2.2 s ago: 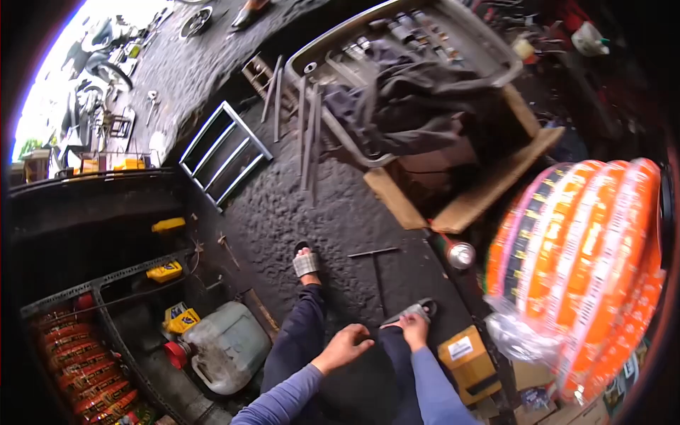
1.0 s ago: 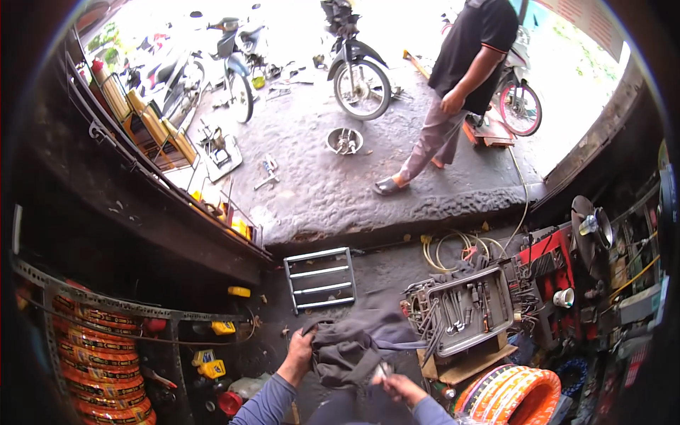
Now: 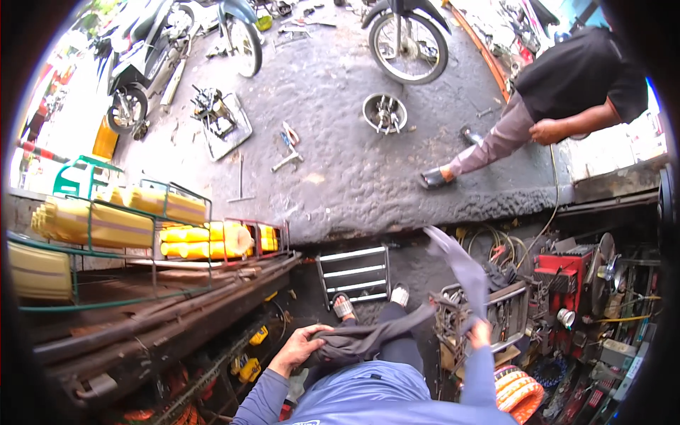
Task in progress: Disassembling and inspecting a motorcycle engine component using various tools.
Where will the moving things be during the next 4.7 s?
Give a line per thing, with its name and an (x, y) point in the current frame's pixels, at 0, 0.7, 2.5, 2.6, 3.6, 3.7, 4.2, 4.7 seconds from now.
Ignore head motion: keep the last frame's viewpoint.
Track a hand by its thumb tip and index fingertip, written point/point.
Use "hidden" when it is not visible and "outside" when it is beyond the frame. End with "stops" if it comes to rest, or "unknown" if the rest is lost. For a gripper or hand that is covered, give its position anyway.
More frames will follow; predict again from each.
dark grey rag: (356, 342) (338, 215) (183, 102) stops
T-handle socket wrench: hidden hidden (146, 153) (145, 152) (198, 74) (200, 72) (204, 62) (191, 71)
left hand: (329, 340)/(334, 330) (299, 199)/(293, 204) (143, 111)/(142, 113) (145, 109)/(144, 112) (198, 82)/(199, 82) (198, 81)/(199, 81) (205, 83)/(204, 89) (205, 82)/(202, 90)
right hand: (472, 319)/(470, 316) (450, 249)/(453, 251) (143, 150)/(147, 157) (140, 150)/(143, 157) (197, 75)/(199, 74) (199, 75)/(201, 74) (202, 66)/(206, 65) (189, 65)/(195, 70)

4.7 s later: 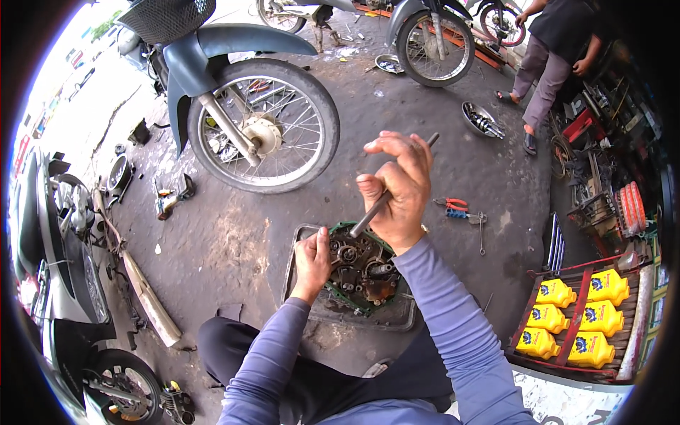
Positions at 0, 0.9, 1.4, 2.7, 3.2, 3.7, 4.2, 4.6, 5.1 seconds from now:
T-handle socket wrench: (387, 194) (380, 168) (379, 188) (371, 193) (350, 179) (376, 206) (375, 212) (352, 216) (357, 222)
left hand: (323, 228)/(323, 251) (366, 216)/(358, 173) (359, 227)/(349, 231) (370, 229)/(355, 230) (383, 140)/(401, 150) (401, 165)/(386, 182) (390, 170)/(379, 182) (356, 181)/(342, 177) (354, 182)/(335, 179)
right hand: (350, 182)/(378, 189) (357, 196)/(358, 185) (388, 145)/(400, 159) (395, 127)/(375, 133) (348, 134)/(352, 142) (325, 305)/(356, 283) (325, 310)/(365, 290) (365, 316)/(394, 283) (347, 227)/(359, 174)

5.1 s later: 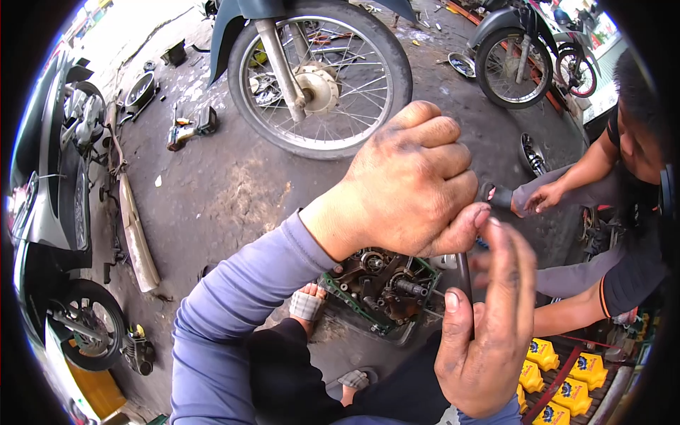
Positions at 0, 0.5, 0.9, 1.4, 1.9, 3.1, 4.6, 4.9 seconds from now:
T-handle socket wrench: (463, 271) (470, 250) (461, 255) (437, 244) (445, 209) (438, 211) (440, 196) (445, 197)
left hand: (472, 211)/(444, 194) (470, 211)/(452, 189) (453, 208)/(441, 200) (424, 220)/(403, 213) (436, 216)/(408, 194) (410, 245)/(422, 227) (408, 214)/(414, 209) (409, 224)/(415, 217)
right hand: (449, 275)/(498, 213) (447, 258)/(477, 200) (449, 266)/(471, 207) (442, 263)/(462, 249) (468, 202)/(471, 198) (417, 180)/(388, 120) (429, 200)/(434, 184) (432, 207)/(437, 196)

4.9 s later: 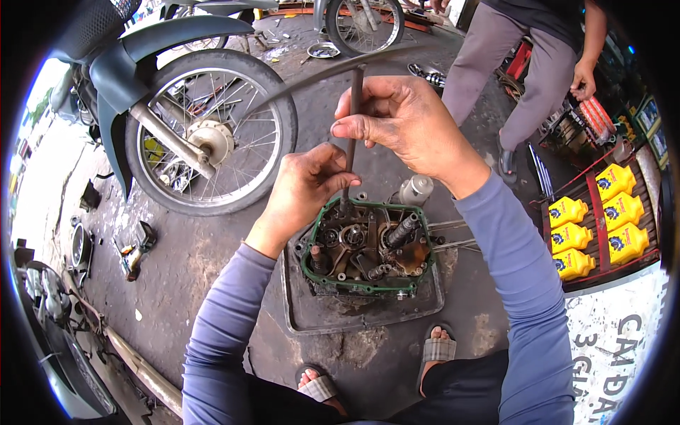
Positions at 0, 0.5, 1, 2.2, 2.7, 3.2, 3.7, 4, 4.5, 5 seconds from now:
T-handle socket wrench: (354, 122) (337, 113) (338, 107) (341, 119) (440, 118) (543, 251) (483, 309) (482, 304) stops
left hand: (349, 177)/(349, 168) (359, 180)/(355, 171) (344, 182)/(342, 175) (341, 206)/(340, 188) (337, 215)/(352, 204) (353, 204)/(357, 198) (350, 218)/(359, 211) (274, 232)/(275, 225) (259, 272)/(260, 270) (333, 216)/(339, 201)
right hand: (341, 128)/(339, 118) (344, 120)/(333, 104) (347, 112)/(332, 96) (349, 101)/(337, 70) (488, 67)/(481, 49) (544, 243)/(545, 235) (485, 303)/(484, 298) (493, 294)/(491, 294) (490, 285)/(497, 292) (377, 202)/(368, 192)

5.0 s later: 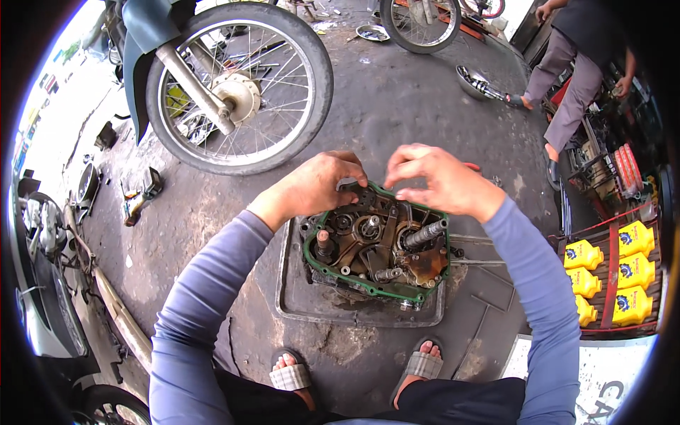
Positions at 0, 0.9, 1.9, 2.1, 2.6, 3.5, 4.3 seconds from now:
small star-shaped metal plate: (359, 194) (345, 198) (359, 202) (358, 202) (359, 197) (355, 198) (225, 239)
left hand: (351, 200)/(361, 185) (350, 206)/(362, 188) (343, 204)/(364, 190) (344, 204)/(361, 187) (344, 202)/(344, 189) (340, 204)/(343, 191) (238, 241)/(238, 238)
right hand: (403, 196)/(395, 183) (478, 122)/(476, 105) (504, 236)/(508, 230) (511, 193)/(516, 185) (375, 201)/(379, 186) (377, 204)/(372, 192) (422, 372)/(420, 369)

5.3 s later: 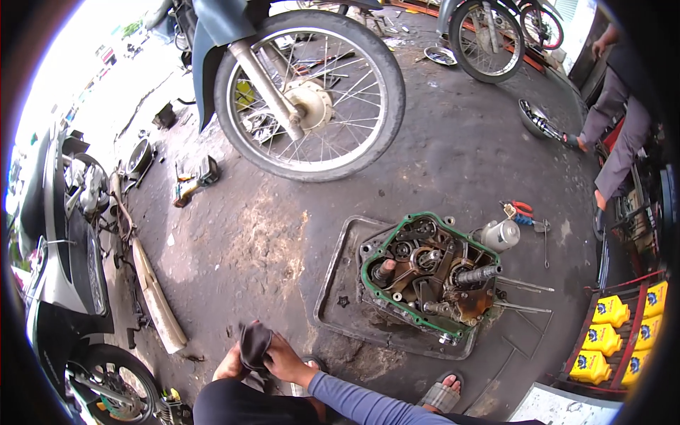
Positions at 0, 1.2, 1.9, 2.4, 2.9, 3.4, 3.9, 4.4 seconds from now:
dark grey rag: (255, 346) hidden outside (408, 3) (357, 29) outside (620, 65) hidden
orange-handled long-nose pliers: hidden (299, 63) (299, 63) (299, 63) (296, 69) (380, 12) outside hidden

